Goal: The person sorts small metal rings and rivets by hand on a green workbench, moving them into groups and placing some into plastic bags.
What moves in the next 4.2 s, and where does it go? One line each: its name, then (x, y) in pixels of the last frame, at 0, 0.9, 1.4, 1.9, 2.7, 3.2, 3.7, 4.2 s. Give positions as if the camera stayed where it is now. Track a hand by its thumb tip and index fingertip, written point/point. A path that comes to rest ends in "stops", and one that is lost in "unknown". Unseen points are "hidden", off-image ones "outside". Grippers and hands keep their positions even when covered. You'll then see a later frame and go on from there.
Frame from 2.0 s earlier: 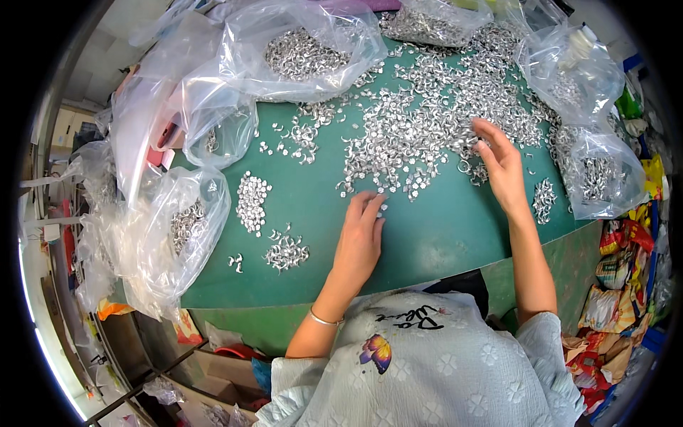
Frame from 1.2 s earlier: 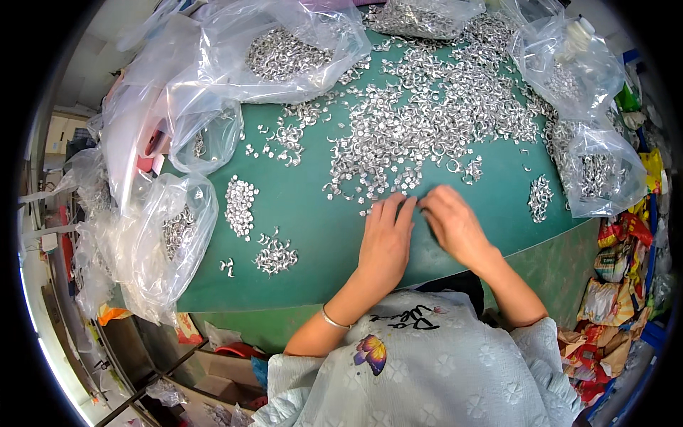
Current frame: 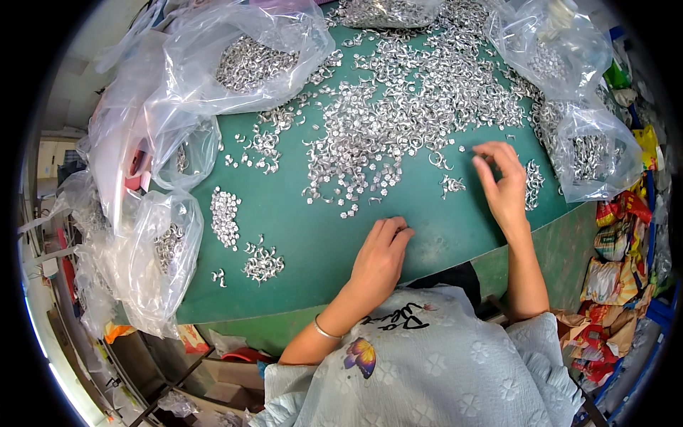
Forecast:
small bunch of curved silver pieces: (452, 186) (452, 186) (452, 186) (452, 186) (452, 186) (442, 201) hidden hidden
left hand: (399, 245)/(411, 232) (412, 235)/(416, 214) (402, 220)/(399, 210) (412, 243)/(420, 221) (392, 248)/(402, 237) (406, 243)/(407, 219) (405, 247)/(408, 223) (398, 237)/(399, 215)
right hand: (474, 161)/(475, 152) (436, 208)/(440, 202) (447, 171)/(454, 171) (458, 184)/(463, 170) (479, 162)/(479, 150) (448, 200)/(448, 195) (592, 162)/(595, 156) (450, 204)/(453, 199)

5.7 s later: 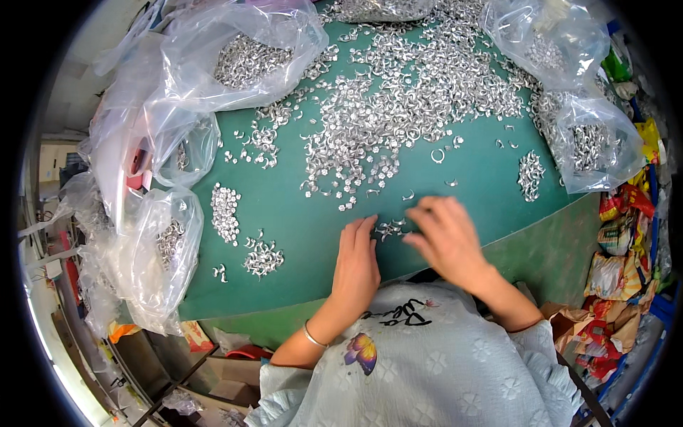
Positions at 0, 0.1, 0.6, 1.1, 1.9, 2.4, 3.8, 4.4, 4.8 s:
small bunch of silver half rings: (391, 228) (383, 235) (501, 180) hidden hidden hidden hidden hidden hidden
left hand: (372, 240)/(372, 216) (365, 244)/(364, 219) (364, 245)/(364, 223) (403, 215)/(408, 188) (407, 214)/(411, 190) (407, 215)/(413, 192) (377, 223)/(380, 194) (416, 242)/(408, 206) (397, 233)/(397, 221)
right hand: (412, 231)/(415, 210) (384, 243)/(387, 223) (492, 177)/(500, 173) (495, 151)/(499, 143) (511, 159)/(514, 155) (460, 198)/(460, 191) (394, 231)/(399, 216) (422, 217)/(410, 200) (386, 195)/(383, 188)

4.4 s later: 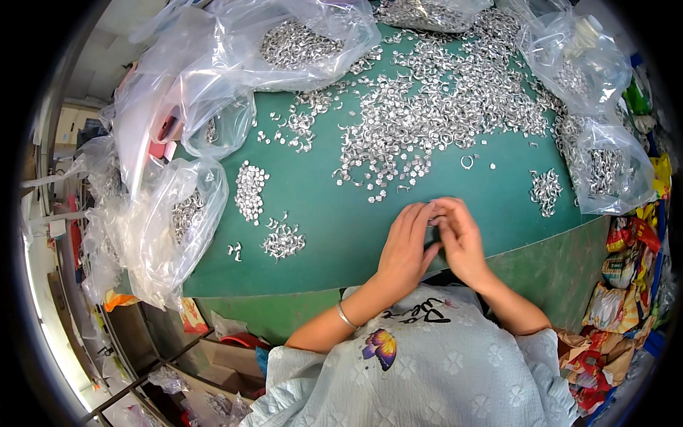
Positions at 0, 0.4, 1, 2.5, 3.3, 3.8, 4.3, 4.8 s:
left hand: (435, 243)/(433, 207) (418, 234)/(420, 221) (395, 238)/(390, 227) (346, 191)/(346, 168) (354, 208)/(355, 195) (349, 190)/(350, 178) (357, 222)/(356, 210) (379, 236)/(377, 225)
right hand: (444, 220)/(435, 202) (412, 195)/(410, 187) (367, 194)/(366, 189) (373, 179)/(359, 157) (402, 168)/(397, 161) (374, 169)/(368, 164) (394, 220)/(385, 212) (378, 174)/(375, 170)

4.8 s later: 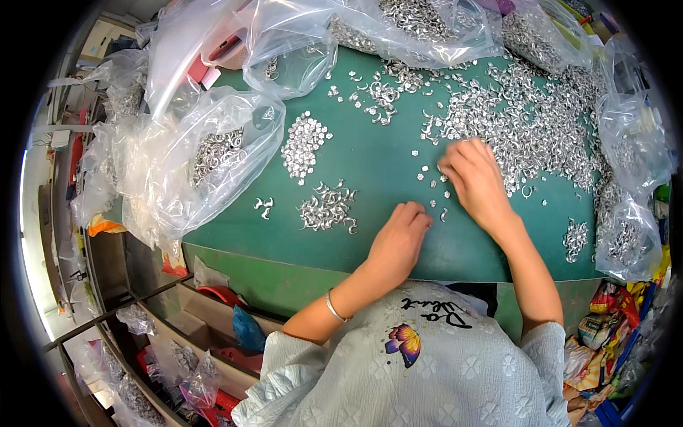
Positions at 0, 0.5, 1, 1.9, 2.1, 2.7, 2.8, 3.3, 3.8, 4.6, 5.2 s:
pinch of silver metal pieces: hidden hidden hidden hidden hidden (554, 192) (542, 192) (599, 210) hidden hidden hidden
left hand: (424, 232)/(428, 221) (418, 173)/(423, 149) (426, 136)/(427, 118) (431, 144)/(436, 132) (430, 143)/(434, 135) (482, 154)/(487, 145) (481, 152)/(483, 146) (498, 164)/(498, 149) (480, 181)/(486, 168) (441, 222)/(451, 203) (433, 228)/(445, 208)
right hand: (444, 172)/(443, 167) (443, 146)/(437, 131) (452, 167)/(449, 147) (627, 229)/(633, 222) (526, 181)/(530, 166) (551, 194)/(550, 182) (538, 192)/(537, 181) (595, 215)/(600, 207) (526, 196)/(533, 180) (491, 224)/(499, 214) (451, 229)/(456, 218)

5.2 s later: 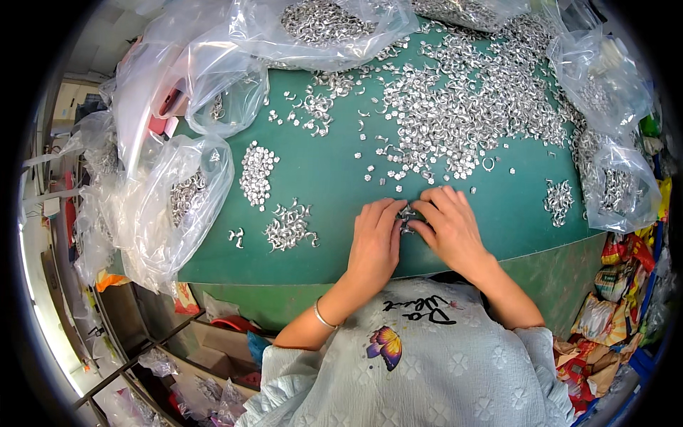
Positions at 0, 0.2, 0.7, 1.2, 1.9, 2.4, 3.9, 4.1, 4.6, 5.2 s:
small bunch of silver half rings: (407, 217) (405, 223) (405, 222) (399, 224) (537, 190) hidden hidden hidden hidden hidden
left hand: (397, 224)/(403, 202) (395, 224)/(399, 204) (385, 218)/(388, 205) (381, 226)/(387, 214) (384, 199)/(384, 162) (383, 170)/(384, 150) (410, 212)/(412, 199) (406, 211)/(408, 199) (442, 226)/(440, 209) (404, 239)/(408, 223)
right hand: (417, 221)/(418, 209) (429, 214)/(430, 201) (409, 235)/(410, 206) (407, 234)/(410, 223) (453, 181)/(463, 145) (488, 168)/(485, 158) (438, 220)/(439, 203) (423, 210)/(426, 196) (417, 174)/(411, 160) (409, 185)/(408, 176)

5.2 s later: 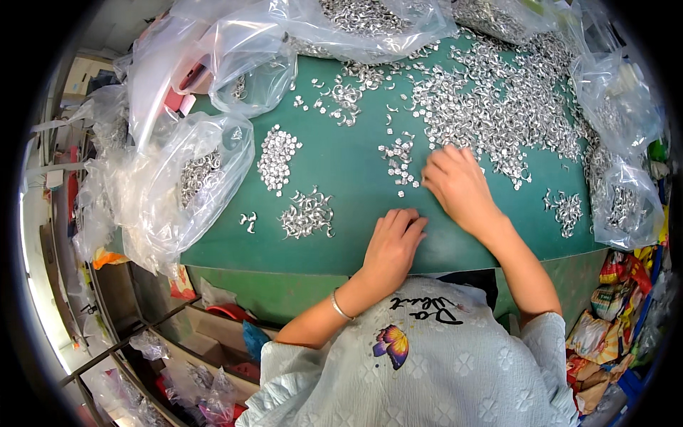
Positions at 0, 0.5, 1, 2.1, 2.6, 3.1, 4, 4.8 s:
small clump of silver rivets: hidden (421, 222) (412, 229) (395, 228) (387, 223) (368, 219) (335, 211) (335, 211)
left hand: (419, 236)/(425, 221) (424, 240)/(431, 221) (382, 175)/(384, 157) (391, 240)/(397, 220) (383, 234)/(386, 216) (361, 212)/(361, 191) (453, 197)/(464, 177) (437, 200)/(444, 188)
right hand: (427, 183)/(428, 175) (426, 152)/(417, 145) (445, 174)/(442, 161) (465, 159)/(466, 153) (491, 199)/(494, 195) (493, 183)/(501, 160) (478, 181)/(481, 167) (466, 205)/(467, 188)

